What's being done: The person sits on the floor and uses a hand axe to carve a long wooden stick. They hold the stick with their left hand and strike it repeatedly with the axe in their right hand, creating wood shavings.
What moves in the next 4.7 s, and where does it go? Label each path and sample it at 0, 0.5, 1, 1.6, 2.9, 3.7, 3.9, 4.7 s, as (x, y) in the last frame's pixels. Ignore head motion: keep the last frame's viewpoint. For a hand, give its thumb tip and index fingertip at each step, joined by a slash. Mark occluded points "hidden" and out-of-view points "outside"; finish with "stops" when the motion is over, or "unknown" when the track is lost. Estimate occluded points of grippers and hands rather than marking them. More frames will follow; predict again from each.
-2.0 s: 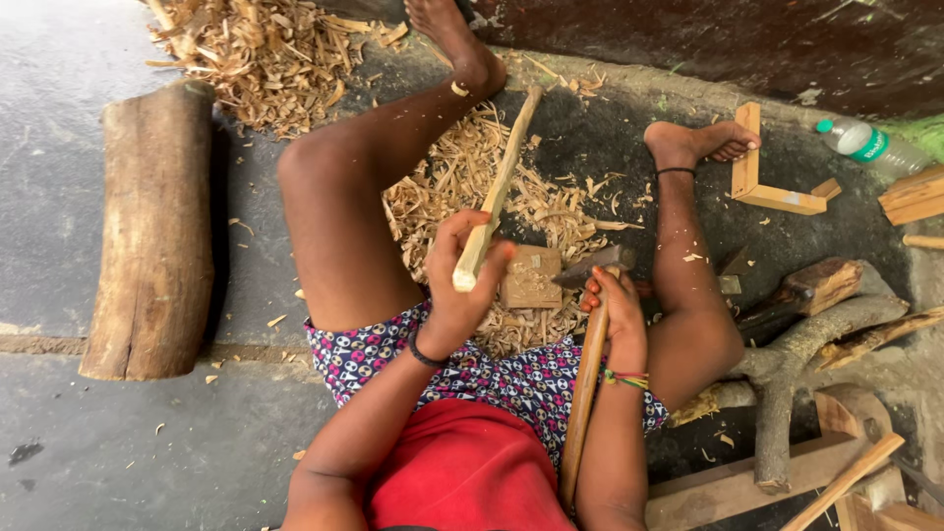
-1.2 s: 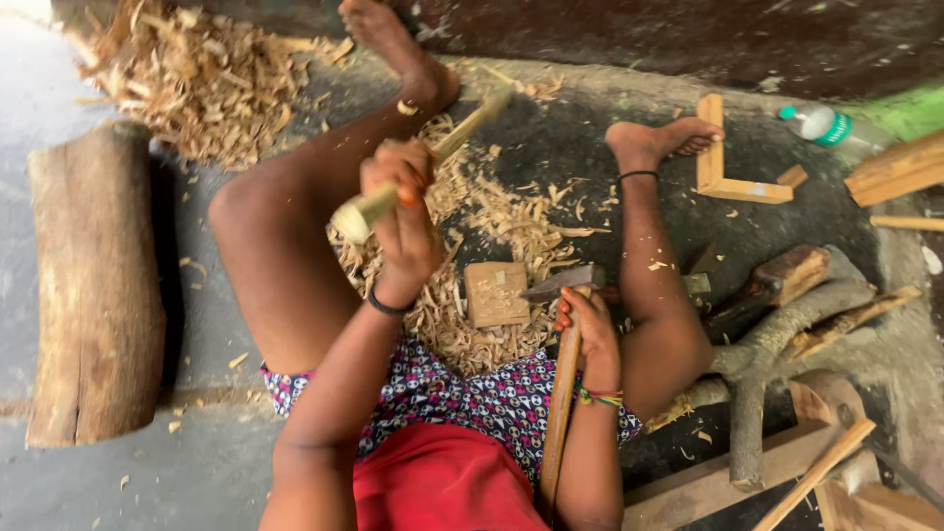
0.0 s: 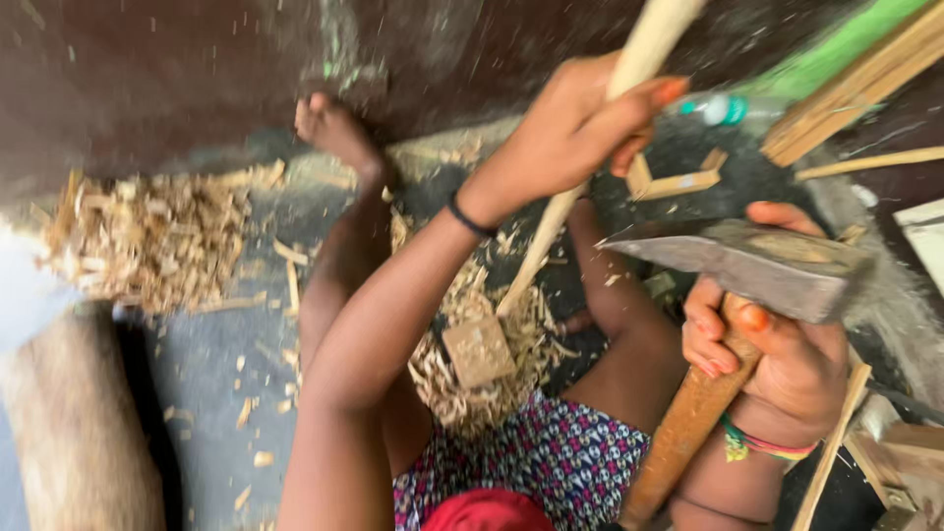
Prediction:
long pale carved wooden stick: (572, 189) (600, 169) (652, 193) (629, 201) (626, 208) (615, 216) (614, 212) (598, 185)
hand axe with wooden handle: (708, 391) (686, 355) (719, 344) (675, 355) (660, 368) (723, 403) (668, 393) (603, 361)
left hand: (652, 90)/(670, 97) (689, 75)/(667, 102) (772, 109)/(755, 118) (780, 120)/(781, 121) (760, 115)/(766, 112) (764, 124)/(761, 128) (767, 118)/(787, 97) (723, 71)/(737, 64)
right hand: (752, 315)/(756, 212) (706, 274)/(704, 201) (743, 240)/(730, 181) (690, 262)/(705, 205) (675, 278)/(690, 226) (789, 318)/(801, 250) (698, 286)/(723, 226) (603, 265)/(603, 247)

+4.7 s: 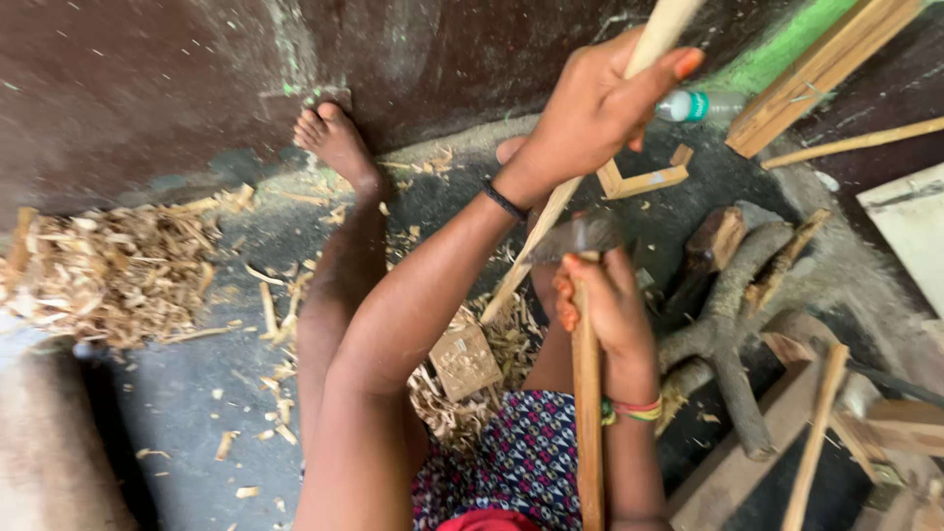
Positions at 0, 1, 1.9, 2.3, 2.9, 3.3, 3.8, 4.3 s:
hand axe with wooden handle: (587, 361) (670, 380) (600, 364) (695, 395) (659, 397) (571, 361) (648, 395) (711, 392)
left hand: (681, 67)/(695, 59) (691, 84)/(681, 99) (704, 90)/(711, 87) (714, 82)/(700, 94) (692, 71)/(697, 77) (672, 56)/(676, 61) (701, 78)/(714, 52) (688, 45)/(681, 51)
right hand: (581, 265)/(581, 247) (703, 290)/(731, 207) (602, 265)/(613, 221) (717, 297)/(741, 216) (687, 283)/(715, 214) (563, 267)/(566, 231) (649, 290)/(663, 282) (752, 268)/(733, 244)

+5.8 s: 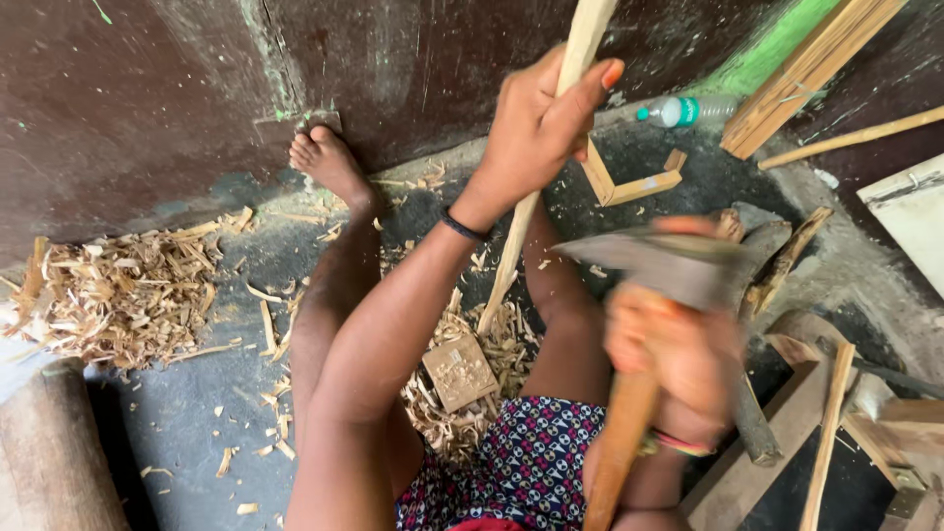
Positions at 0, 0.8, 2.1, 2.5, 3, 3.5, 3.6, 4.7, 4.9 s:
long pale carved wooden stick: (528, 202) (511, 191) (521, 203) (529, 207) (518, 202) (520, 206) (522, 205) (521, 216) (508, 203)
hand axe with wooden handle: (631, 395) (560, 353) (572, 365) (648, 382) (586, 383) (552, 374) (572, 381) (557, 385) (567, 377)
left hand: (610, 75)/(606, 87) (580, 55)/(574, 76) (603, 78)/(592, 96) (614, 92)/(609, 107) (593, 84)/(587, 104) (596, 89)/(604, 99) (595, 88)/(591, 105) (607, 98)/(614, 100) (576, 77)/(572, 93)
right hand: (647, 308)/(671, 230) (540, 257)/(539, 221) (558, 273)/(563, 227) (657, 301)/(673, 226) (587, 288)/(600, 231) (528, 281)/(532, 238) (561, 287)/(572, 238) (546, 282)/(555, 240) (560, 281)/(572, 229)

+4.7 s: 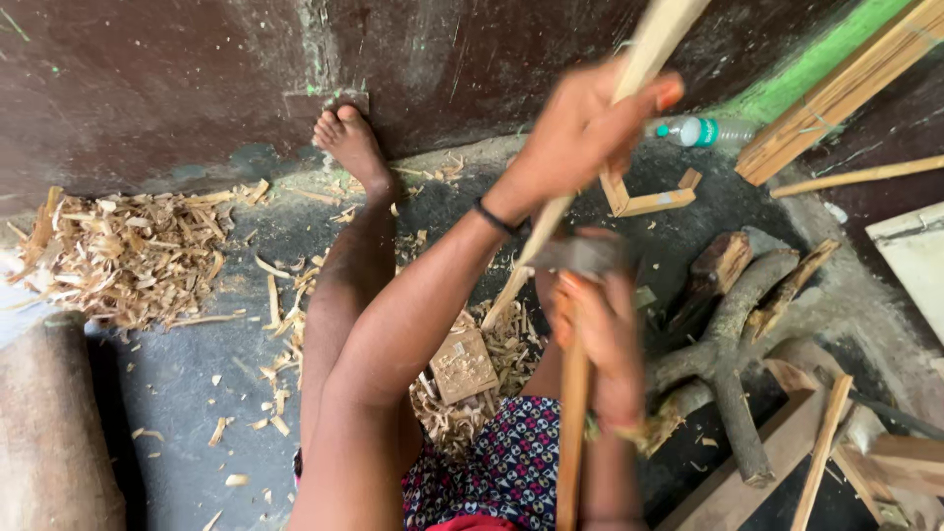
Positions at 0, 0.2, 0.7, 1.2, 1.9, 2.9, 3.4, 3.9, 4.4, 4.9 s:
long pale carved wooden stick: (559, 205) (547, 191) (543, 183) (549, 191) (546, 190) (537, 168) (543, 175) (549, 198) (582, 188) (562, 209)
hand axe with wooden handle: (575, 376) (588, 369) (556, 366) (616, 376) (596, 388) (582, 376) (560, 368) (599, 375) (595, 376) (693, 407)
left hand: (660, 95)/(665, 99) (632, 72)/(623, 89) (623, 64)/(627, 74) (641, 76)/(637, 92) (628, 75)/(624, 89) (615, 40)/(603, 66) (611, 53)/(606, 73) (631, 88)/(617, 105) (660, 120)/(646, 129) (653, 100)/(641, 123)
right hand: (574, 274)/(585, 234) (589, 273)/(604, 224) (550, 269)/(558, 232) (627, 287)/(661, 229) (589, 291)/(603, 240) (576, 285)/(587, 240) (544, 280)/(546, 246) (600, 280)/(606, 233) (587, 281)/(586, 239) (744, 345)/(763, 271)

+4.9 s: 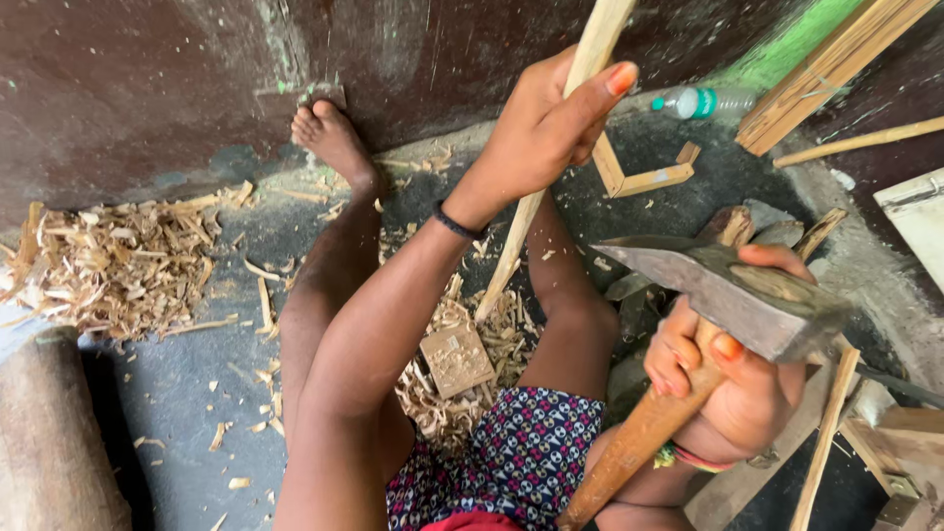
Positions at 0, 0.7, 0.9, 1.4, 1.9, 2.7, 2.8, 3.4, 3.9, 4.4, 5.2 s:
long pale carved wooden stick: (533, 199) (527, 198) (523, 197) (532, 203) (532, 195) (533, 221) (532, 220) (528, 216) (512, 198) (503, 194) (502, 196)
hand axe with wooden handle: (671, 406) (632, 400) (557, 376) (613, 383) (626, 382) (647, 415) (612, 405) (631, 412) (583, 384) (551, 369) (566, 385)
left hand: (620, 77)/(612, 102) (619, 75)/(611, 97) (614, 60)/(596, 91) (633, 79)/(624, 98) (625, 68)/(624, 79) (643, 100)/(638, 112) (640, 102)/(643, 108) (632, 90)/(628, 103) (597, 64)/(592, 84) (576, 53)/(572, 76) (582, 59)/(581, 76)
right hand: (722, 339)/(744, 258) (661, 322)/(690, 252) (545, 273)/(550, 231) (630, 296)/(664, 233) (635, 288)/(673, 225) (698, 340)/(730, 260) (621, 310)/(648, 244) (683, 339)/(706, 260) (584, 282)/(605, 226) (532, 274)/(535, 233) (557, 292)/(571, 240)

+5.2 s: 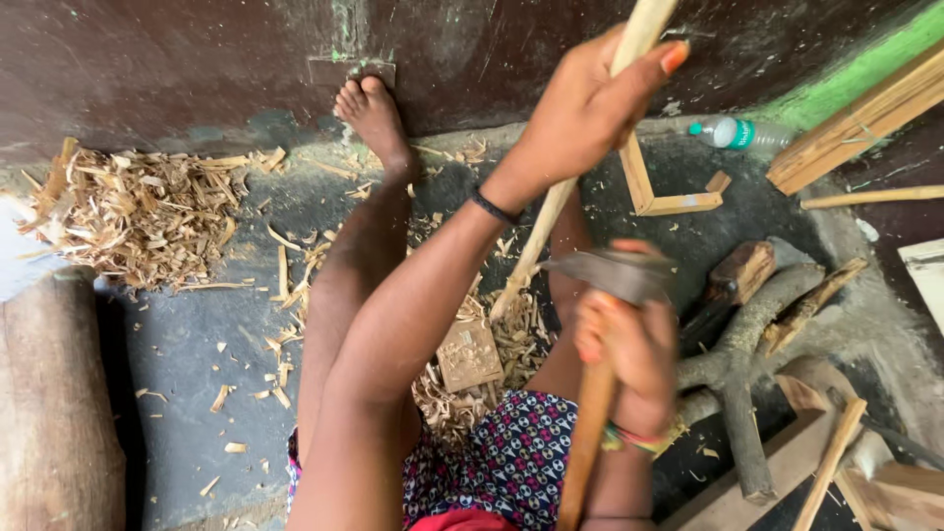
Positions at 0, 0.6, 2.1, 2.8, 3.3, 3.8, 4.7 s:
long pale carved wooden stick: (562, 189) (555, 171) (553, 165) (539, 179) (566, 192) (564, 210) (557, 215)
hand axe with wooden handle: (597, 386) (568, 366) (622, 368) (597, 382) (582, 407) (683, 407) (583, 377)
left hand: (675, 58)/(665, 76) (657, 27)/(653, 63) (651, 18)/(655, 31) (606, 41)/(608, 57) (657, 79)/(634, 107) (683, 90)/(682, 84) (686, 90)/(697, 82)
right hand: (599, 292)/(619, 243) (568, 275)/(573, 249) (638, 273)/(667, 224) (596, 289)/(604, 255) (581, 324)/(585, 303) (722, 311)/(751, 243) (587, 274)/(605, 229)

